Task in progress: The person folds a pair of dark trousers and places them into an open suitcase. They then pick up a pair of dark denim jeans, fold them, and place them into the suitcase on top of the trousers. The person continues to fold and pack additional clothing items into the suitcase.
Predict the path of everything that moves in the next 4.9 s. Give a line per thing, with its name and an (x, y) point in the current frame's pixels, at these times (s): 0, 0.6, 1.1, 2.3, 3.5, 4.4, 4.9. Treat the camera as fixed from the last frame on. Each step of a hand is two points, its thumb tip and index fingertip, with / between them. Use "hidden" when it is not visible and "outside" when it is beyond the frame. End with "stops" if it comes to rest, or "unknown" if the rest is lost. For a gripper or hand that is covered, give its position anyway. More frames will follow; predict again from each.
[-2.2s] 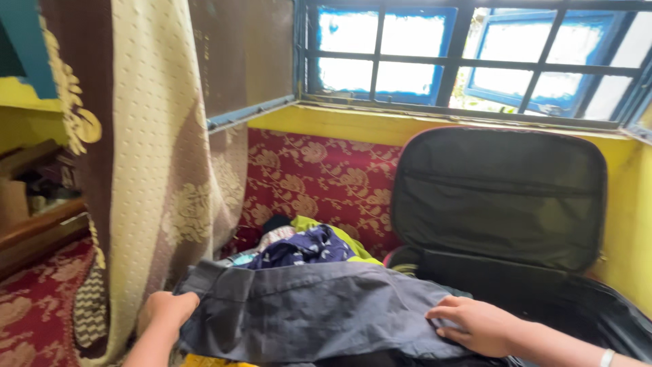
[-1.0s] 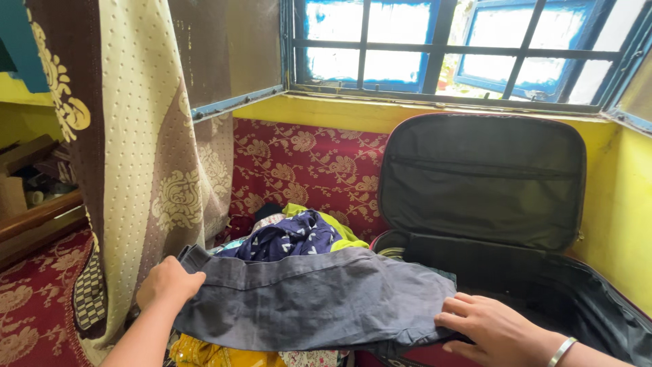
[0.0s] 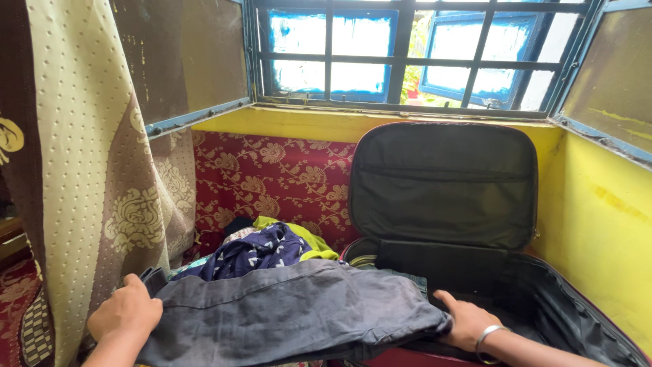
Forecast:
dark grey trousers: (295, 311) (297, 309) (337, 249) (380, 291) (319, 290) (358, 291) (352, 288)
left hand: (153, 300)/(130, 290) (156, 281)/(133, 276) (198, 233)/(178, 232) (269, 221)/(247, 217) (173, 255)/(153, 242) (298, 259)/(281, 246) (258, 257)/(249, 246)
right hand: (440, 340)/(436, 299) (445, 324)/(438, 322) (496, 259)/(487, 252) (504, 326)/(490, 291) (253, 325)/(259, 276) (311, 245)/(292, 263) (306, 276)/(322, 258)

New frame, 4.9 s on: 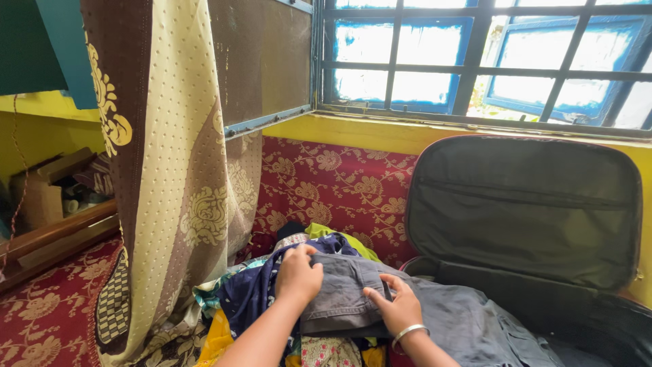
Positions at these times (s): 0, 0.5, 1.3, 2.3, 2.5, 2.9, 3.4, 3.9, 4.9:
dark grey trousers: (418, 311) (393, 308) (394, 304) (388, 306) (389, 307) (391, 301) (392, 293) (395, 295) (421, 299)
left hand: (319, 266)/(311, 253) (327, 286)/(300, 269) (362, 269)/(346, 249) (353, 273)/(335, 261) (353, 280)/(335, 257) (356, 275)/(319, 263) (357, 263)/(340, 257) (372, 239)/(355, 237) (405, 261)/(406, 248)
right hand: (367, 291)/(383, 274) (384, 283)/(386, 284) (393, 269)/(399, 271) (389, 272)/(393, 276) (392, 276)/(400, 272) (405, 273)/(411, 260) (405, 266)/(412, 251) (395, 288)/(410, 281) (402, 304)/(395, 295)

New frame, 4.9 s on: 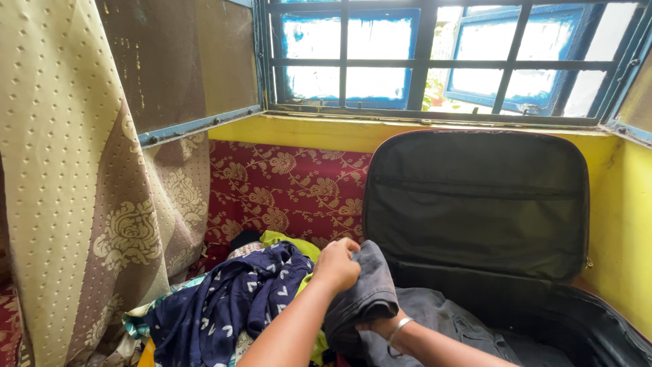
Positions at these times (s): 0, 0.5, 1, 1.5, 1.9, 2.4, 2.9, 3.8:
dark grey trousers: (372, 301) (380, 307) (403, 313) (408, 323) (407, 319) (413, 326) (410, 331) (405, 314)
left hand: (353, 262)/(356, 248) (352, 278)/(332, 265) (359, 277)/(355, 280) (382, 306)/(353, 283) (385, 323)/(372, 297) (378, 322)/(365, 295) (379, 326)/(353, 290) (386, 269)/(379, 276)
right hand: (355, 308)/(348, 298) (369, 320)/(358, 308) (370, 341)/(355, 339) (373, 351)/(368, 344) (410, 366)/(402, 361) (431, 317)/(439, 314) (431, 338)/(437, 312) (411, 308)/(409, 318)

